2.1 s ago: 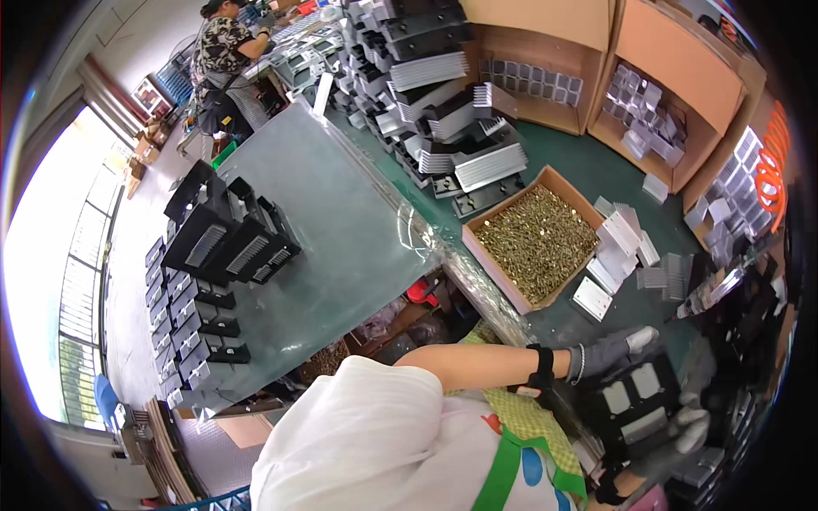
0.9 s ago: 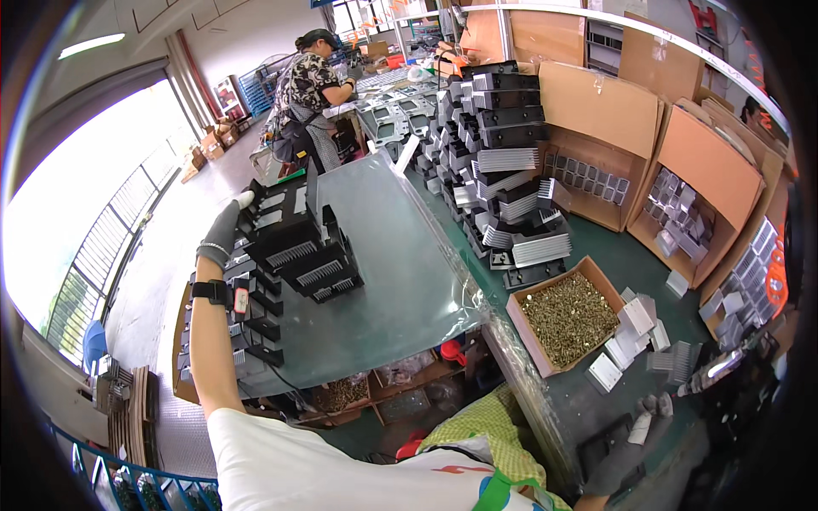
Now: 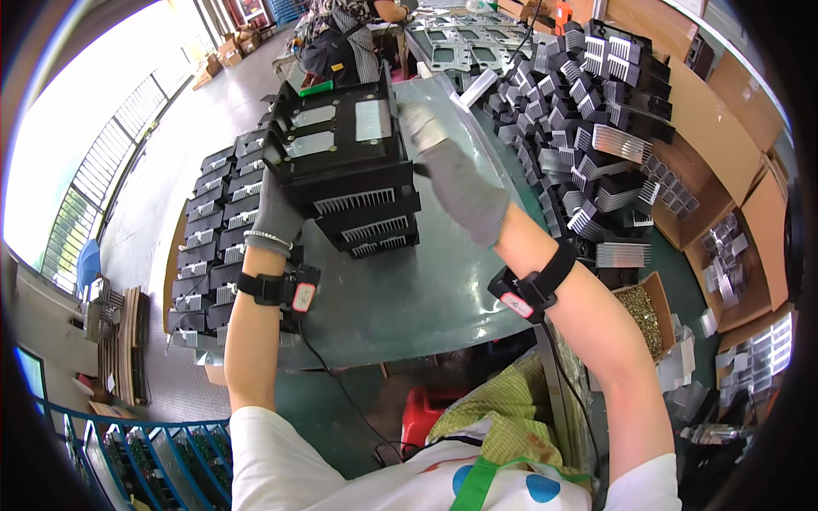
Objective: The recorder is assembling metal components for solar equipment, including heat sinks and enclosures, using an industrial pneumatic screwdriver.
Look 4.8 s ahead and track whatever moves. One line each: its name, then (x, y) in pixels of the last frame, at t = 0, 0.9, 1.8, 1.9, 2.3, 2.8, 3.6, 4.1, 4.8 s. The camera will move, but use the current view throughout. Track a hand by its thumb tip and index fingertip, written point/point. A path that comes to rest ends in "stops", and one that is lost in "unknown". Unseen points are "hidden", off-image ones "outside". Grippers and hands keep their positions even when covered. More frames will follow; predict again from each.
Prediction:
black metal enclosure with fitted heat sinks: (339, 143) (373, 123) stops
small aluminum heat sink: (686, 353) (686, 353) (685, 363) (691, 376) (615, 486) (605, 461) (620, 461) (617, 482) (622, 470)
left hand: (297, 180)/(305, 153) (191, 173)/(185, 158) (670, 361)/(706, 350) (669, 376)/(708, 367) (602, 476)/(644, 451) (618, 447)/(621, 428) (627, 458)/(636, 436) (627, 450)/(639, 423) (631, 440)/(640, 420)
right hand: (403, 115)/(402, 119) (447, 135)/(428, 153) outside/(648, 495) (640, 503)/(650, 487) (587, 494)/(619, 476) (580, 464)/(600, 448) (586, 468)/(622, 449) (597, 484)/(629, 466) (603, 473)/(630, 455)

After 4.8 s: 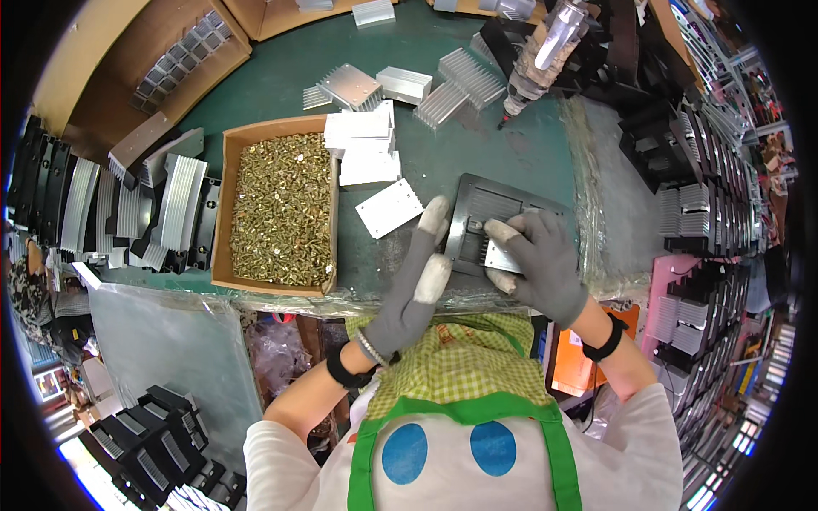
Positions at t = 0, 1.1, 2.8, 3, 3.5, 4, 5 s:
small aluminum heat sink: (504, 255) (481, 251) (494, 271) stops
small aluminum heat sink: (441, 103) (441, 103) (496, 229) (491, 227) (500, 229) stops
long aluminum heat sink: (472, 77) (472, 77) (472, 77) (472, 77) (457, 65) (547, 246) (526, 243)
left hand: (438, 261)/(433, 203) (453, 255)/(449, 202) (472, 227)/(481, 196) (471, 230)/(480, 192) (492, 263)/(494, 208) (490, 265)/(492, 208) (489, 266)/(479, 211)
right hand: (496, 270)/(489, 227) (471, 263)/(467, 215) (490, 217)/(484, 212) (490, 215)/(490, 201) (469, 116)/(456, 71) (553, 197)/(557, 214) (502, 233)/(529, 202)

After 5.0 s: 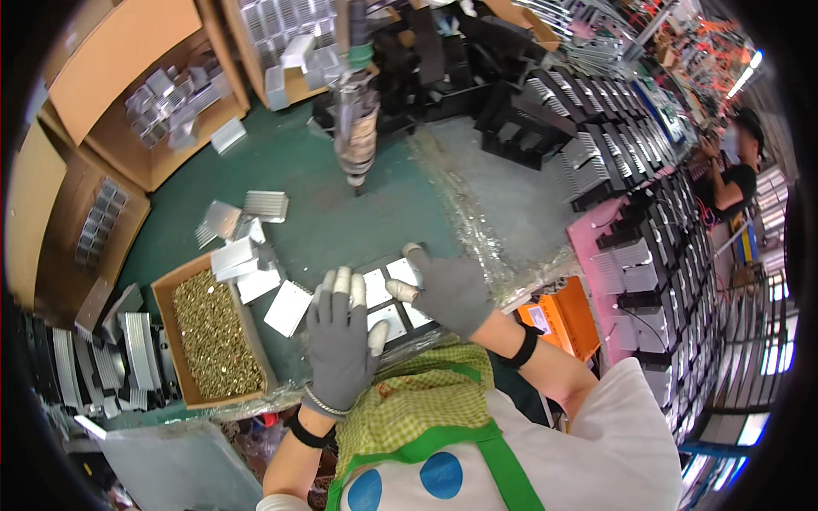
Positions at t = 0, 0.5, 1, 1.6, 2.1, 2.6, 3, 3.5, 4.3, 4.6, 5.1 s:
black metal enclosure with cutouts: (521, 128) (521, 127) (381, 304) (383, 302) (387, 299) (387, 299) (387, 299) hidden hidden (389, 301) (393, 302)
pneumatic screwdriver: (357, 121) (357, 121) (357, 121) (357, 121) (339, 120) (362, 134) (484, 139) (544, 199) (608, 247) (528, 210) (477, 200)
left hand: (387, 321)/(358, 280) (349, 333)/(314, 287) (344, 316)/(310, 276) (351, 330)/(313, 286) (224, 365)/(200, 339) (164, 337)/(172, 329) (182, 339)/(196, 335) (298, 309)/(315, 331) (317, 316)/(312, 299) (361, 318)/(307, 274) (354, 320)/(313, 270)
right hand: (392, 286)/(408, 248) (542, 125)/(542, 116) (431, 278)/(425, 233) (432, 288)/(431, 244) (334, 138)/(345, 93) (358, 185)/(348, 162) (424, 185)/(422, 151) (405, 325)/(430, 196) (483, 348)/(421, 204) (481, 239)/(463, 159) (434, 224)/(429, 161)

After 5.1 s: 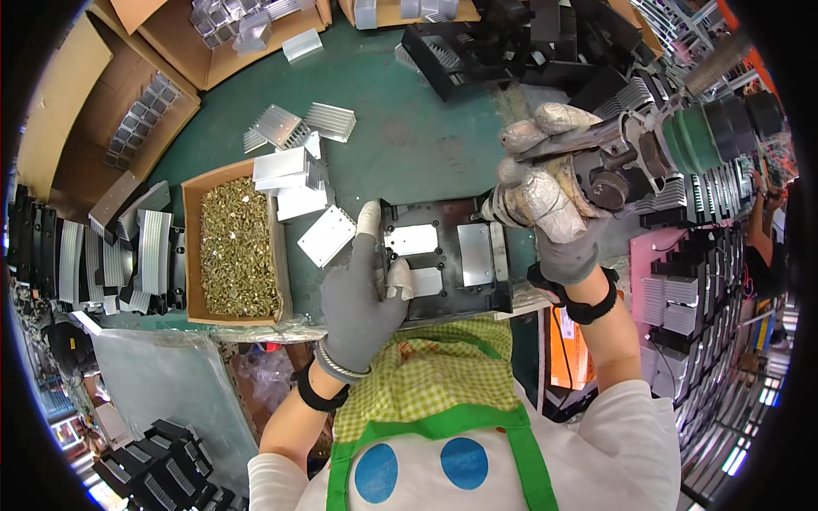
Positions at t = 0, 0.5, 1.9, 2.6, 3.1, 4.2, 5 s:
pneumatic screwdriver: (598, 172) (591, 157) (625, 324) (608, 338) (575, 324) (523, 287) (510, 275)
left hand: (397, 266)/(368, 200) (398, 265)/(391, 206) (455, 317)/(454, 271) (446, 329)/(443, 308) (426, 316)/(403, 234) (245, 258)/(233, 232) (181, 248)/(193, 234)
right hand: (529, 185)/(537, 115) (542, 174)/(520, 111) (639, 344)/(658, 221) (598, 343)/(616, 224) (545, 359)/(564, 244) (454, 332)/(480, 239) (439, 332)/(465, 222)

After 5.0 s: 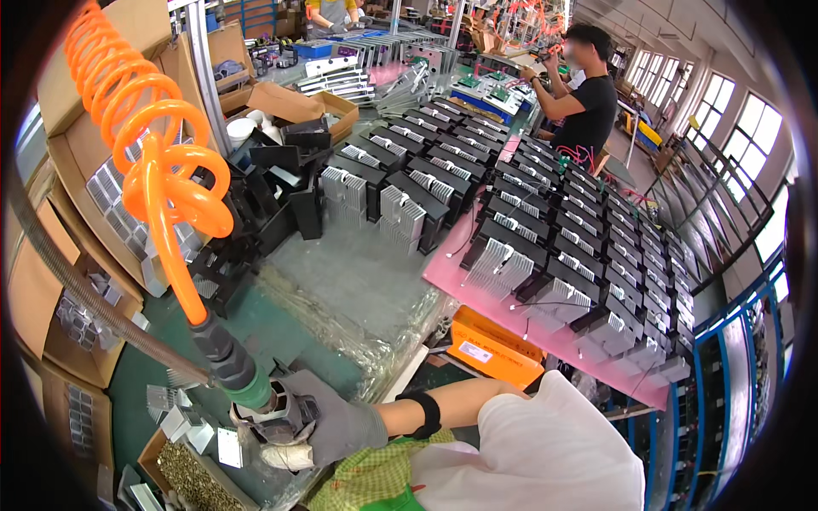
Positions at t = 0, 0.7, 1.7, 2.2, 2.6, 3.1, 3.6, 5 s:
pneumatic screwdriver: (272, 411) (271, 412) (346, 438) (352, 361) (320, 381) (327, 454) (318, 465) (295, 432)
handful of brass screws: hidden hidden (341, 473) (365, 470) (356, 479) (344, 477) (339, 469) (331, 479)
left hand: (171, 506)/(171, 493) (163, 503)/(173, 500) (318, 464)/(360, 499) (347, 454)/(366, 435) (340, 458)/(362, 446) (316, 450)/(353, 451) (315, 457)/(359, 462) (307, 454)/(338, 454)
right hand: (260, 460)/(230, 404) (259, 461)/(228, 404) (355, 441)/(287, 366) (331, 380)/(309, 319) (318, 402)/(279, 370) (361, 463)/(284, 419) (367, 473)/(285, 454) (297, 426)/(241, 415)

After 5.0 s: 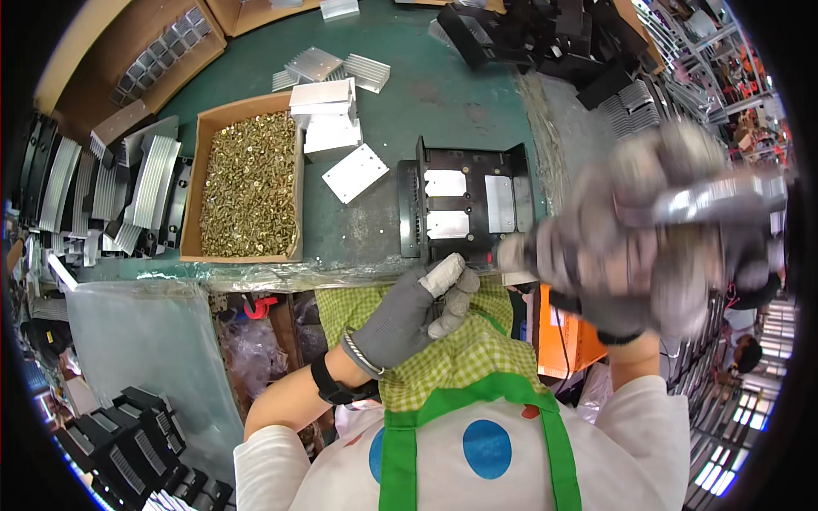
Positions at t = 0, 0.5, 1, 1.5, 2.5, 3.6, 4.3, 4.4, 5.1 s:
pneumatic screwdriver: (639, 243) (606, 317) (585, 209) (559, 235) (560, 154) (574, 281) (528, 122) (533, 122) (593, 211)
handful of brass screws: (440, 301) (444, 304) (424, 333) (397, 325) (411, 331) (411, 288) (366, 279) (366, 275) (385, 277)
left hand: (452, 257)/(474, 284) (443, 263)/(459, 314) (428, 303)/(455, 300) (409, 279)/(432, 298) (417, 301)/(439, 297) (398, 246)/(434, 282) (356, 253)/(389, 242) (353, 252)/(384, 241) (378, 237)/(411, 234)
right hand: (605, 234)/(599, 163) (592, 311)/(568, 223) (453, 240)/(442, 194) (570, 313)/(502, 193) (524, 167)/(466, 99) (629, 305)/(566, 197) (532, 141)/(471, 80) (532, 142)/(470, 82) (563, 243)/(528, 136)

